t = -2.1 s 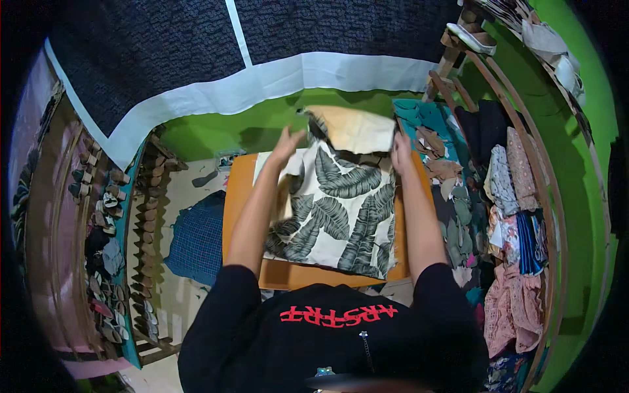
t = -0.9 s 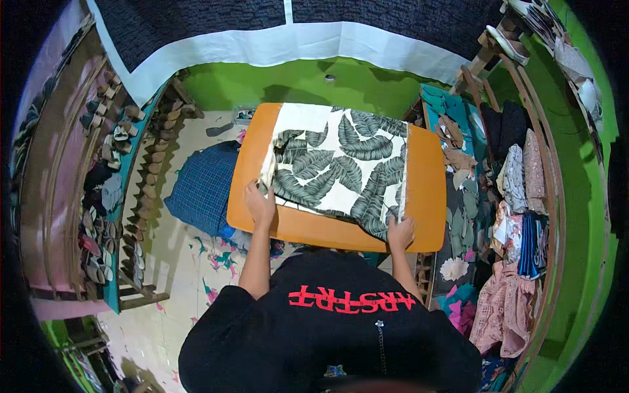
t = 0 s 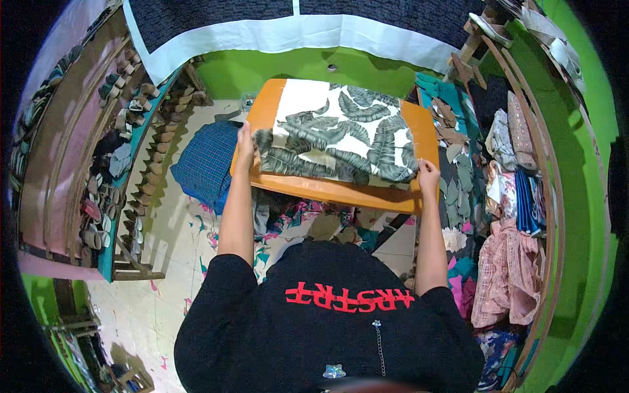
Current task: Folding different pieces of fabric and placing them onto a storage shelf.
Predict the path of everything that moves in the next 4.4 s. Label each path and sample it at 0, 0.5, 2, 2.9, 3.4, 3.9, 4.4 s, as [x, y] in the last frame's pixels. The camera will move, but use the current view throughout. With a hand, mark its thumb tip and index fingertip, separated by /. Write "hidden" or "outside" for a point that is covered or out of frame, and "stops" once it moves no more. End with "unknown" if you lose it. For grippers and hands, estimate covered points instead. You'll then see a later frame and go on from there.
white fabric with green leaf print: [339, 136] [336, 138] [336, 151] [338, 150] [333, 145] stops
left hand: [245, 125]/[249, 130] [272, 168]/[269, 161] [260, 205]/[260, 204] [283, 142]/[269, 133] [275, 127]/[269, 119] [279, 151]/[273, 151] [267, 178]/[257, 174]
right hand: [420, 160]/[417, 161] [398, 182]/[405, 186] [401, 214]/[405, 218] [394, 221]/[397, 226] [399, 183]/[411, 182] [397, 174]/[408, 175] [398, 199]/[401, 205]

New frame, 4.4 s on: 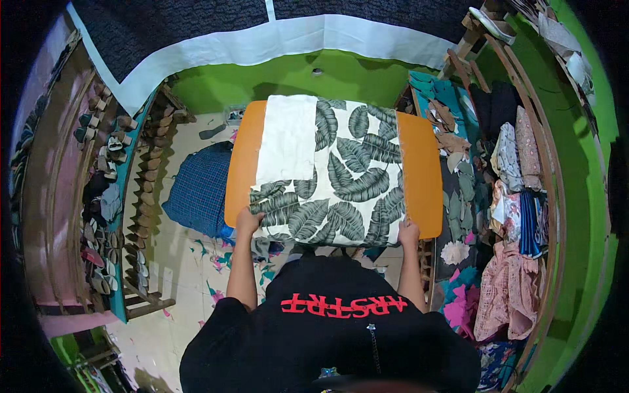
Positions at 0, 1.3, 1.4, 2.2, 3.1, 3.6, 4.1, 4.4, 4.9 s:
white fabric with green leaf print: [329, 175] [333, 166] [332, 166] [334, 168] [339, 163] [343, 148] [337, 168] stops
left hand: [265, 214]/[254, 210] [278, 208]/[265, 191] [279, 206]/[265, 190] [315, 122]/[313, 109] [335, 118]/[330, 116] [326, 136]/[335, 128] [314, 138]/[301, 135] [324, 125]/[318, 126] [323, 121]/[318, 120]
right hand: [401, 222]/[405, 226] [386, 208]/[404, 199] [386, 208]/[404, 199] [390, 130]/[399, 131] [385, 132]/[389, 126] [393, 155]/[387, 141] [385, 150]/[392, 151] [395, 134]/[400, 139] [393, 133]/[400, 133]

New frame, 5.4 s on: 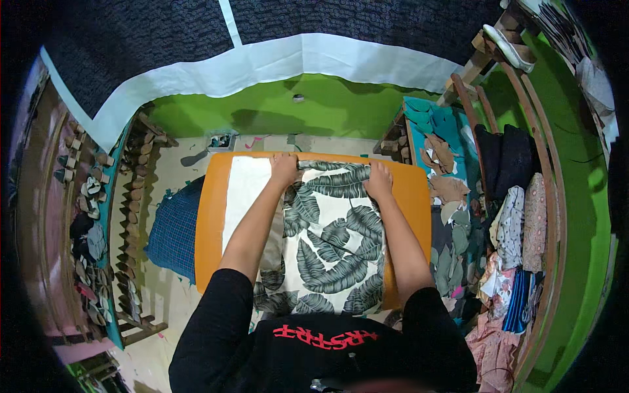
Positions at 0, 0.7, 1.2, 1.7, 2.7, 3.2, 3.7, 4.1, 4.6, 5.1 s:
white fabric with green leaf print: [314, 236] [304, 263] [289, 355] outside [315, 249] [312, 237] [316, 235] [311, 252] [311, 259] [324, 248]
left hand: [300, 173]/[295, 160] [283, 218]/[280, 210] [257, 348]/[255, 338] [232, 384]/[227, 373] [303, 202]/[297, 179] [290, 241]/[277, 220] [290, 192]/[281, 180] [263, 289]/[263, 290] [260, 293]/[258, 278] [261, 305]/[253, 294]
right hand: [367, 183]/[372, 164] [383, 235]/[385, 221] [362, 366]/[376, 351] outside [385, 189]/[412, 172] unknown

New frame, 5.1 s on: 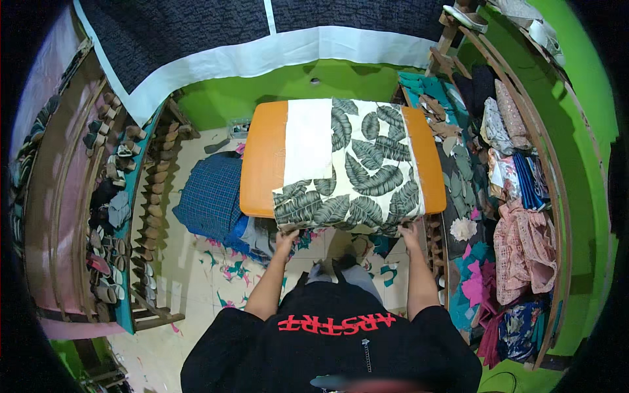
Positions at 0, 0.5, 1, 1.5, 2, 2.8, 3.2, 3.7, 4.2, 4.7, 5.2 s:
white fabric with green leaf print: [350, 165] [344, 170] [344, 178] [346, 192] [340, 168] [344, 143] [341, 144] [339, 145] [336, 157] [339, 148] [338, 141]
left hand: [297, 230]/[287, 227] [291, 245]/[290, 243] [286, 244]/[292, 244] [251, 226]/[242, 219] [255, 174]/[253, 162] [297, 103]/[283, 99] [317, 143]/[305, 131] [292, 179]/[275, 166] [278, 200]/[263, 188] [271, 169]/[275, 170] [295, 166]/[276, 168]
right hand: [397, 226]/[409, 223] [396, 227]/[392, 230] [408, 238]/[404, 236] [448, 229]/[459, 224] [444, 183]/[446, 185] [395, 109]/[408, 105] [371, 143]/[379, 131] [384, 174]/[396, 163] [379, 211]/[398, 193] [406, 195]/[406, 190] [351, 170]/[353, 149]

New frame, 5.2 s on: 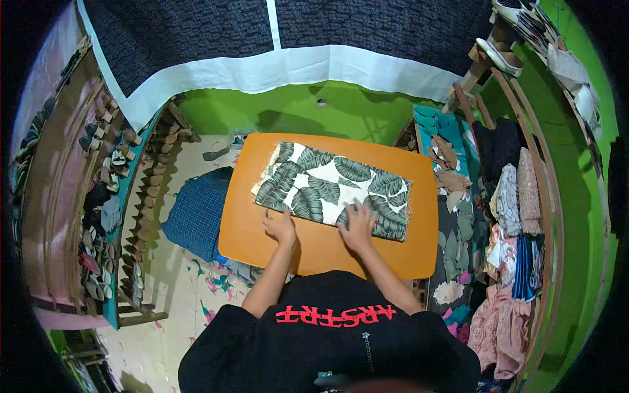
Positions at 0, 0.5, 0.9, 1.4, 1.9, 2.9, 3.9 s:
white fabric with green leaf print: [334, 191] [331, 192] [354, 192] [362, 198] [363, 198] [370, 204] [376, 221]
left hand: [285, 209]/[265, 208] [284, 197]/[279, 191] [334, 215]/[334, 205] [344, 219]/[343, 206] [343, 219]/[344, 196] [376, 237]/[379, 219] [351, 214]/[361, 217]
right hand: [342, 226]/[348, 205] [305, 227]/[309, 197] [360, 192]/[340, 191] [358, 207]/[368, 198] [358, 205]/[368, 190] [381, 211]/[397, 208] [408, 231]/[393, 222]

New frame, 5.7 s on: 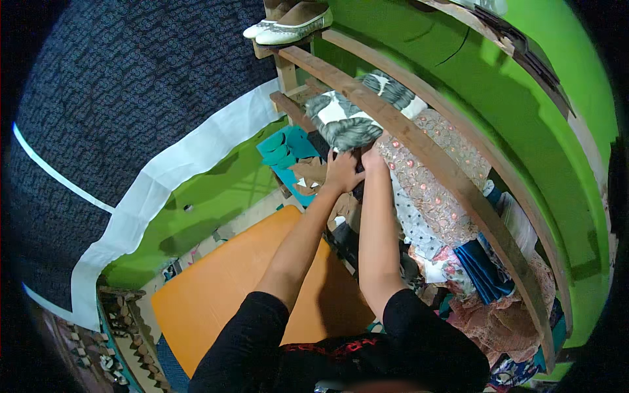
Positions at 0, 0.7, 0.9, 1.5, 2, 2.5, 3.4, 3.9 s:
white fabric with green leaf print: [356, 114] [334, 134] [331, 134] [327, 139] stops
blue plaid fabric: [169, 364] [169, 364] [169, 364] [169, 364] [169, 364] [169, 364] [169, 364] [186, 386]
left hand: [376, 175]/[366, 150] [326, 163]/[313, 138] [324, 162]/[320, 143] [332, 184]/[316, 150] [261, 315]/[257, 309] [237, 388]/[225, 381] outside outside
right hand: [376, 131]/[376, 127] [345, 139]/[353, 139] [318, 159]/[347, 153] [326, 209]/[329, 200] [283, 302]/[279, 295] [243, 388]/[230, 383] outside/[200, 388] [197, 375]/[201, 367]

